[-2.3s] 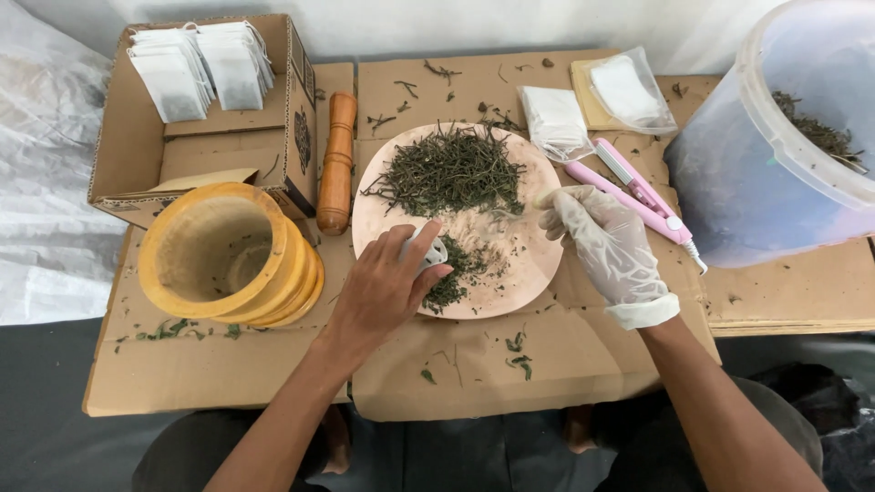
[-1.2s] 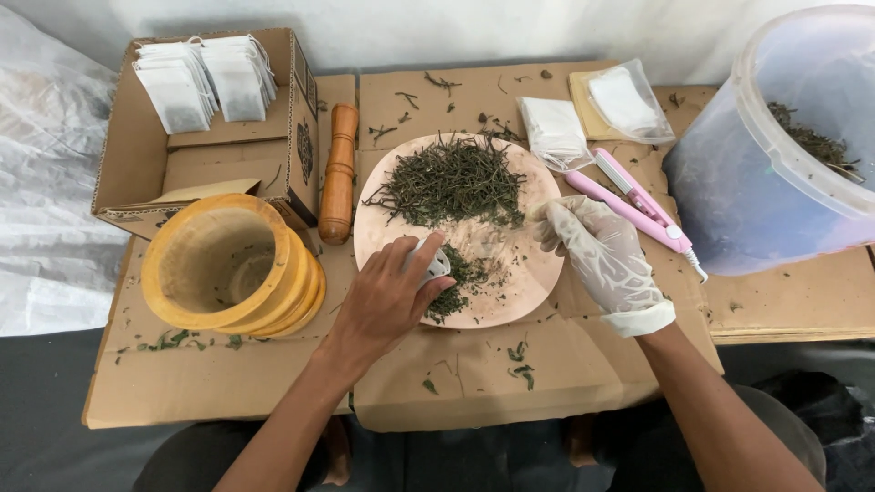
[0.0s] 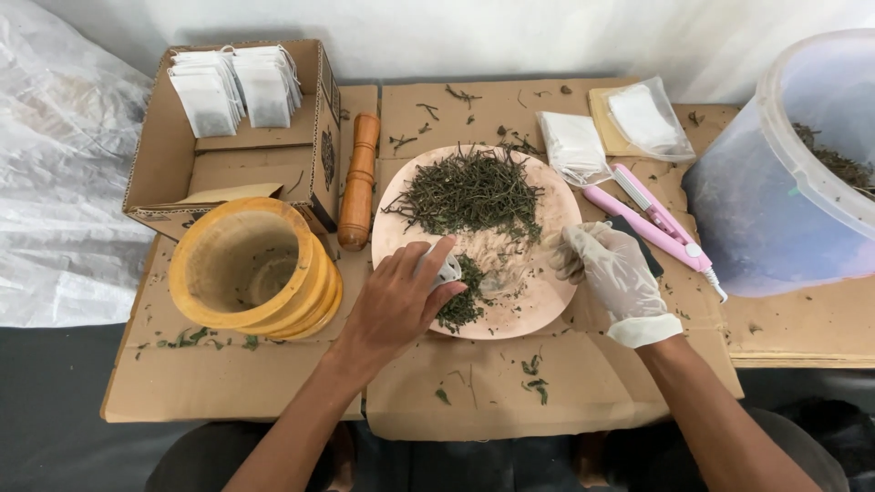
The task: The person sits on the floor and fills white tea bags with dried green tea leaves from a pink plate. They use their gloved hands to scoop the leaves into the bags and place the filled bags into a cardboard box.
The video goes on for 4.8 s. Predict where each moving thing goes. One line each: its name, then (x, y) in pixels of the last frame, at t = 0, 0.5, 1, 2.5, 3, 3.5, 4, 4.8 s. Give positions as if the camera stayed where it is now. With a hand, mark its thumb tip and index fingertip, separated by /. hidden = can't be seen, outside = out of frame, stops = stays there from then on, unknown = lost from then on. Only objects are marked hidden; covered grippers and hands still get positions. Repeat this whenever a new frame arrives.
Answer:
white tea bag: (447, 269) (446, 266) (447, 268) (450, 271) (464, 280) (469, 279) (457, 275) (430, 259)
clear plastic spoon: (536, 254) (520, 251) (521, 261) (529, 249) (506, 261) (488, 285) (489, 291) (536, 259)
left hand: (464, 288)/(455, 238) (463, 288)/(464, 243) (470, 287)/(453, 234) (473, 294)/(456, 239) (481, 302)/(469, 251) (482, 304)/(471, 251) (473, 295)/(453, 235) (442, 260)/(442, 232)
right hand: (561, 230)/(555, 246) (555, 233)/(544, 242) (541, 238)/(537, 242) (574, 220)/(560, 231) (540, 240)/(524, 257) (518, 283)/(498, 288) (540, 327)/(510, 291) (571, 248)/(556, 255)

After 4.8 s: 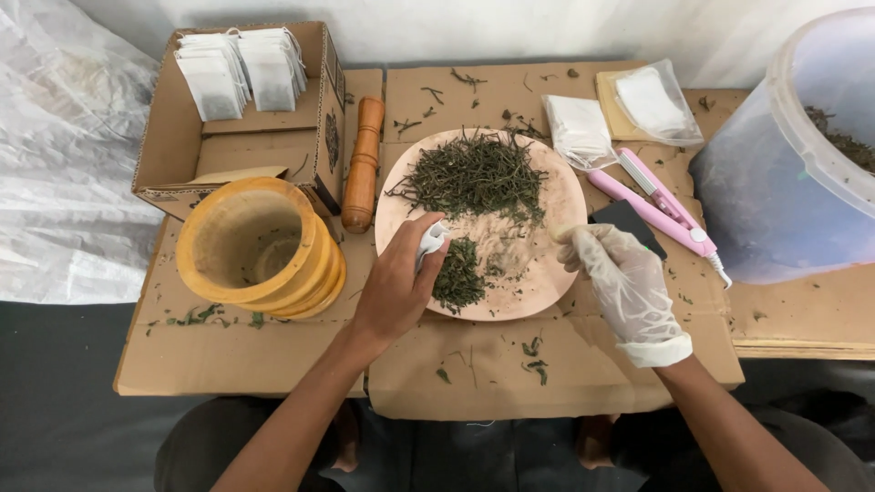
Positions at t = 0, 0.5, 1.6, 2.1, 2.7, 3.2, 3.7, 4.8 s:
white tea bag: (432, 242) (450, 256) (452, 267) (453, 252) (438, 253) (415, 245) (430, 260) (423, 259)
clear plastic spoon: (539, 243) (513, 254) (519, 254) (484, 265) (522, 239) (523, 238) (526, 238) (514, 251)
left hand: (444, 242)/(444, 215) (462, 264)/(459, 224) (472, 290)/(458, 235) (480, 274)/(455, 219) (457, 270)/(443, 217) (428, 266)/(423, 216) (446, 282)/(438, 231) (444, 272)/(422, 231)
right hand: (573, 232)/(558, 240) (520, 237)/(524, 263) (576, 233)/(561, 241) (513, 280)/(495, 274) (556, 223)/(541, 234) (566, 221)/(549, 230) (571, 214)/(559, 225) (548, 231)/(540, 246)

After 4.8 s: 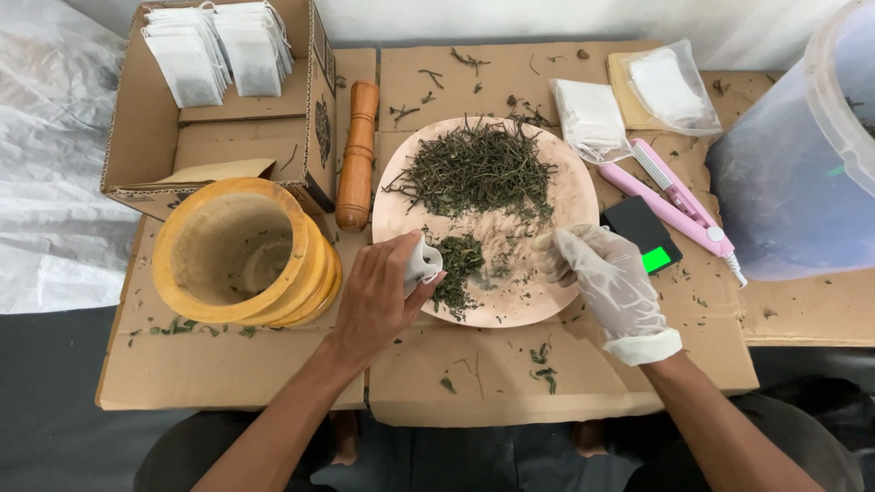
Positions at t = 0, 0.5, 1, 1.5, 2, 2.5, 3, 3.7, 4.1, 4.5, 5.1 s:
clear plastic spoon: (520, 254) (504, 256) (515, 240) (494, 253) (459, 274) (503, 239) (514, 235) (498, 249) (502, 253) (502, 251) (488, 241)
right hand: (556, 233)/(547, 249) (533, 231)/(522, 244) (572, 212)/(557, 225) (539, 242)/(518, 245) (493, 288)/(481, 268) (533, 228)/(517, 224) (550, 222)/(537, 223) (526, 233)/(514, 236) (522, 236)/(513, 239) (535, 228)/(525, 234) (538, 225)/(522, 225)

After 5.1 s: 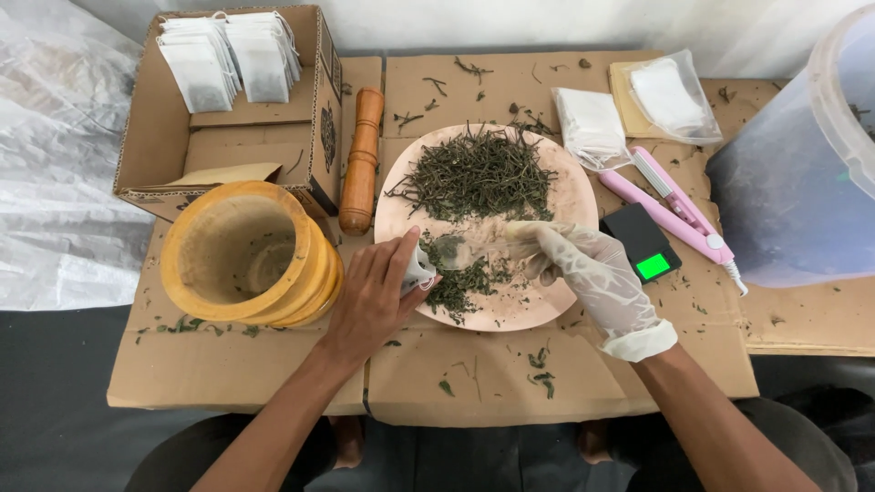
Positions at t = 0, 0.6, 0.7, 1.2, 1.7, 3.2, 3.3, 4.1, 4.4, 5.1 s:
white tea bag: (418, 271) (420, 269) (417, 271) (414, 269) (414, 272) (453, 272) (457, 274) (489, 269) (489, 269) (492, 261)
clear plastic spoon: (485, 246) (468, 263) (468, 265) (494, 239) (490, 239) (486, 261) hidden hidden hidden hidden
left hand: (439, 282)/(421, 232) (444, 278)/(425, 231) (439, 276)/(421, 229) (436, 277)/(417, 229) (437, 279)/(418, 233) (476, 287)/(449, 226) (487, 294)/(452, 229) (469, 268)/(475, 263) (469, 269)/(473, 263) (458, 262)/(462, 265)
right hand: (535, 230)/(519, 230) (498, 263)/(483, 254) (497, 267)/(481, 249) (562, 232)/(543, 223) (552, 224)/(536, 224) (472, 327)/(486, 264) (460, 332)/(468, 267) (488, 272)/(498, 261) (467, 280)/(472, 250) (470, 291)/(470, 268)

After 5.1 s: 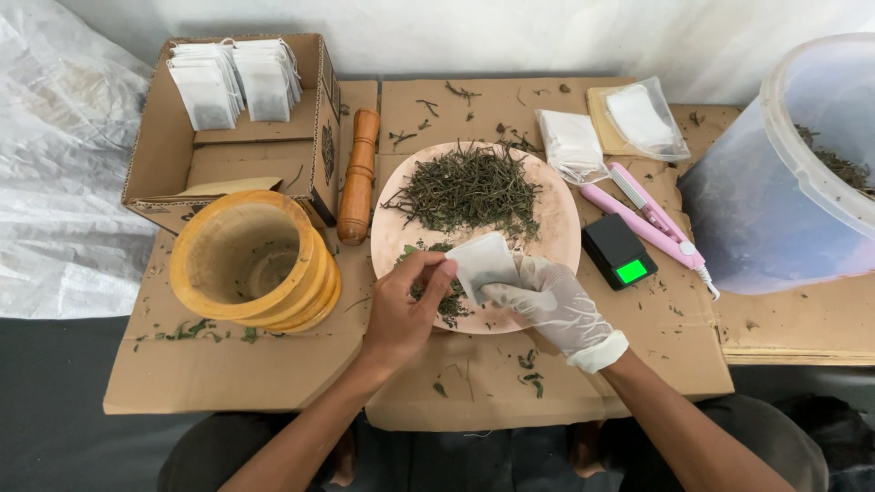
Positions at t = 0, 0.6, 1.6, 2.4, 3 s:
left hand: (452, 265)/(455, 269) (467, 275)/(465, 278) (484, 290)/(478, 281) (474, 287)/(465, 286) (480, 292)/(466, 300)
right hand: (463, 294)/(463, 273) (471, 297)/(470, 268) (464, 313)/(474, 287) (465, 287)/(466, 269) (491, 281)/(486, 257)

